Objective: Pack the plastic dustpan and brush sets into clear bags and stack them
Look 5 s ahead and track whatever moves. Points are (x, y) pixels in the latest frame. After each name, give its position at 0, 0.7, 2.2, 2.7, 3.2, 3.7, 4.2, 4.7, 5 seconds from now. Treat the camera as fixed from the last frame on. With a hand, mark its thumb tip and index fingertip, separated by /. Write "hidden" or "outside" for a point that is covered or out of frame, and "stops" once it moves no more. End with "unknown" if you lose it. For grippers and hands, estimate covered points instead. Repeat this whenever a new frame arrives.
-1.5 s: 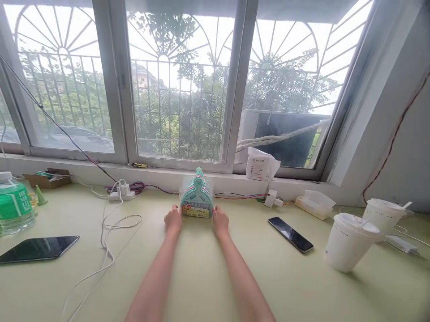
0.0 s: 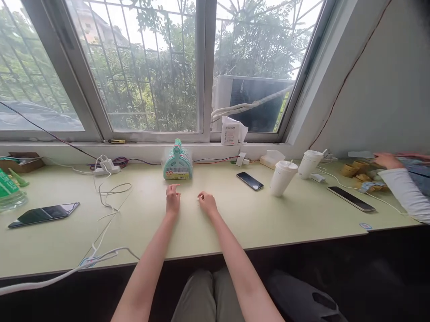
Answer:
mint green plastic dustpan: (177, 166) (177, 166) (177, 166) (180, 172) (201, 183) (207, 186) (201, 190) (201, 189) (208, 187)
small mint green hand brush: (177, 166) (177, 166) (177, 166) (181, 171) (200, 182) (207, 184) (200, 189) (200, 188) (208, 186)
colorful paper label card: (177, 175) (177, 175) (177, 175) (183, 180) (200, 190) (209, 191) (205, 196) (203, 194) (210, 191)
clear plastic bag: (177, 165) (177, 165) (177, 165) (180, 170) (199, 183) (202, 185) (189, 188) (163, 187) (174, 195)
left hand: (177, 195)/(180, 186) (179, 197)/(184, 191) (171, 178)/(165, 172) (172, 180)/(171, 181) unknown
right hand: (201, 198)/(198, 199) (203, 205)/(198, 206) (207, 194)/(203, 194) (207, 192)/(204, 193) (203, 191)/(202, 194) (213, 188)/(218, 187) (209, 192)/(211, 186) (210, 192)/(211, 187) (216, 192)/(217, 188)

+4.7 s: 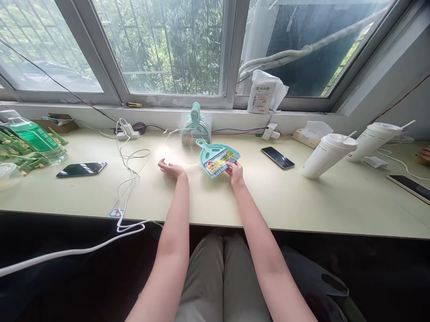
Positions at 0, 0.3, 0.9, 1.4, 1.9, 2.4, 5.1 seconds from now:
mint green plastic dustpan: (218, 158) (226, 157) (210, 158) (219, 158) (223, 162) (234, 169) (215, 165)
small mint green hand brush: (217, 157) (226, 156) (209, 157) (217, 158) (223, 162) (229, 168) (260, 171)
colorful paper label card: (220, 164) (228, 162) (216, 165) (224, 167) (281, 175) stops
clear plastic bag: (176, 152) (187, 160) stops
left hand: (183, 153)/(179, 151) (200, 151)/(199, 146) (197, 152)/(200, 154) (201, 153)/(204, 154) (212, 155)/(213, 156) (219, 160)/(223, 162) unknown
right hand: (227, 163)/(229, 158) (235, 163)/(236, 159) (221, 167)/(217, 172) (238, 161)/(234, 169) (254, 154)/(249, 169) (230, 159)/(232, 160) unknown

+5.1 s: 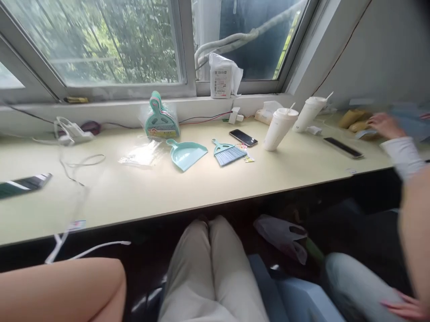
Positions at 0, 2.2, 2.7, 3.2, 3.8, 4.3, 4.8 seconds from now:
small mint green hand brush: (227, 153) (227, 153) (227, 153) (227, 153) (225, 163) (226, 161) (225, 159)

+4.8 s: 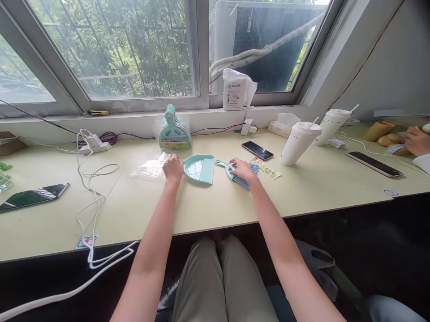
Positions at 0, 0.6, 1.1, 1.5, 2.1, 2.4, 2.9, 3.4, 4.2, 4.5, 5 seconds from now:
mint green plastic dustpan: (199, 169) (219, 179) (226, 179) (225, 178) (224, 166) (203, 158) (199, 154) (205, 162) (210, 156) (211, 155) (215, 161)
small mint green hand brush: (240, 174) (222, 172) (227, 177) (226, 175) (223, 167) (204, 157) (198, 154) (204, 161) (209, 153) (210, 153) (214, 160)
colorful paper label card: (267, 169) (267, 169) (267, 169) (267, 169) (267, 169) (252, 167) (228, 168) (231, 148) (216, 158) (217, 158) (221, 163)
clear plastic bag: (149, 167) (149, 167) (149, 167) (149, 167) (149, 167) (149, 167) (149, 167) (149, 167) (149, 167) (149, 167) (161, 168)
left hand: (178, 161)/(179, 158) (202, 171)/(204, 163) (206, 173)/(209, 172) (205, 173)/(210, 175) (215, 166)/(213, 155) (205, 166)/(200, 158) (191, 159)/(190, 154) (200, 161)/(199, 161) (209, 165)/(204, 156) (198, 156)/(201, 157) (177, 169)/(180, 168)
right hand: (232, 171)/(230, 163) (220, 167)/(221, 165) (216, 172)/(217, 170) (216, 173)/(217, 171) (221, 158)/(222, 156) (242, 159)/(240, 153) (231, 162)/(234, 157) (230, 151)/(229, 144) (215, 159)/(217, 154) (215, 161)/(214, 160) (221, 165)/(220, 164)

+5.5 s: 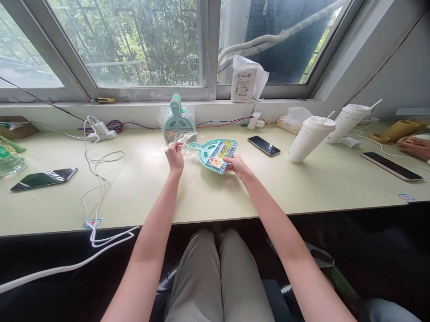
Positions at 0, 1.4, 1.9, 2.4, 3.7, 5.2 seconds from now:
mint green plastic dustpan: (217, 154) (220, 141) (222, 142) (218, 138) (221, 141) (209, 142)
small mint green hand brush: (216, 153) (219, 140) (222, 140) (218, 137) (221, 140) (208, 142)
colorful paper label card: (222, 155) (224, 148) (225, 152) (223, 147) (226, 149) (213, 150)
clear plastic bag: (177, 146) (214, 130) (218, 132) (215, 130) (221, 140) (210, 143)
left hand: (181, 147)/(186, 144) (215, 154)/(213, 145) (215, 155)/(213, 147) (213, 153)/(209, 143) (213, 152)/(211, 144) (203, 154)/(200, 143)
right hand: (221, 159)/(220, 157) (221, 151)/(222, 149) (235, 146)/(234, 147) (231, 145)/(229, 144) (229, 150)/(230, 146) (237, 150)/(233, 147)

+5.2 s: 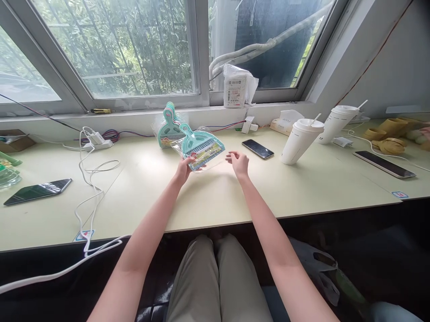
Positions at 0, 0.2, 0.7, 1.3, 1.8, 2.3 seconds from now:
mint green plastic dustpan: (202, 148) (201, 150) (209, 155) (212, 150) (214, 126) (213, 123)
small mint green hand brush: (201, 148) (200, 149) (208, 154) (212, 149) (214, 125) (213, 123)
colorful paper label card: (205, 156) (203, 156) (212, 163) (213, 159) (214, 133) (213, 131)
clear plastic bag: (202, 149) (200, 150) (208, 155) (212, 149) (214, 125) (213, 123)
left hand: (196, 160)/(193, 149) (192, 160)/(192, 151) (203, 167)/(206, 162) (198, 161)/(199, 159) (202, 135)/(202, 134) (203, 133)/(199, 131)
right hand: (230, 154)/(226, 151) (225, 156)/(221, 149) (225, 154)/(225, 153) (225, 153)/(228, 149) (226, 132)/(226, 128) (225, 126)/(227, 125)

